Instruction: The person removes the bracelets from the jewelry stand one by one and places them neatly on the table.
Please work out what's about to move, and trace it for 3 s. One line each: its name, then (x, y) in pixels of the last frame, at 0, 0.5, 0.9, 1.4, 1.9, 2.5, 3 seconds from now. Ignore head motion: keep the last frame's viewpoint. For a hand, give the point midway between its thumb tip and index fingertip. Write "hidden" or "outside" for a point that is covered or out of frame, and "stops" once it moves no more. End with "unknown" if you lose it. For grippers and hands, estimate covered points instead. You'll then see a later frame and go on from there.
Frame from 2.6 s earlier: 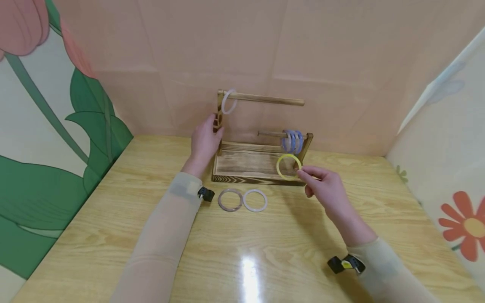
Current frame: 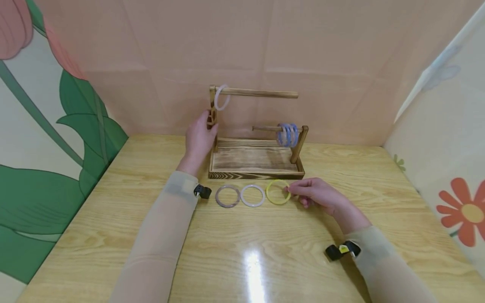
right hand: (296, 191) (296, 193) (295, 193) (295, 193) (297, 192) (295, 188) (284, 164)

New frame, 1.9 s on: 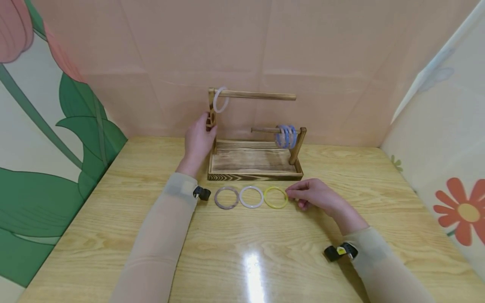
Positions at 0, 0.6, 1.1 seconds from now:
right hand: (295, 193) (294, 188) (282, 165)

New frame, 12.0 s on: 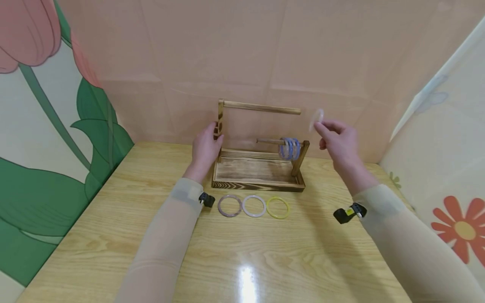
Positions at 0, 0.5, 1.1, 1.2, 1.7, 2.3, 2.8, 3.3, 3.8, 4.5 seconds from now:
pale pink translucent bracelet: (317, 120) (319, 128) (320, 137) (320, 139) (320, 149) (317, 163) (313, 175) (308, 187) (306, 198) (305, 205)
right hand: (324, 124) (329, 131) (331, 141) (332, 143) (333, 154) (332, 167) (330, 178) (327, 189) (325, 197) (323, 203)

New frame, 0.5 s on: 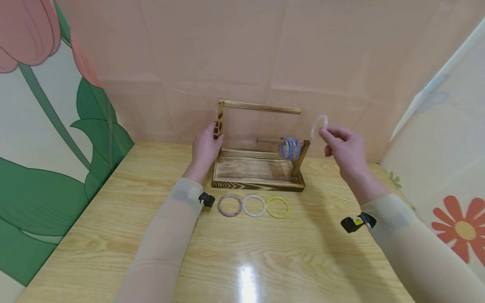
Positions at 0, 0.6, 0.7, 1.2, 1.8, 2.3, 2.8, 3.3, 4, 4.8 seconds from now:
pale pink translucent bracelet: (319, 128) (320, 137) (320, 139) (320, 149) (317, 163) (313, 175) (308, 187) (306, 198) (305, 205) (303, 207)
right hand: (329, 131) (331, 141) (332, 143) (334, 154) (332, 167) (330, 178) (327, 189) (325, 196) (323, 203) (320, 205)

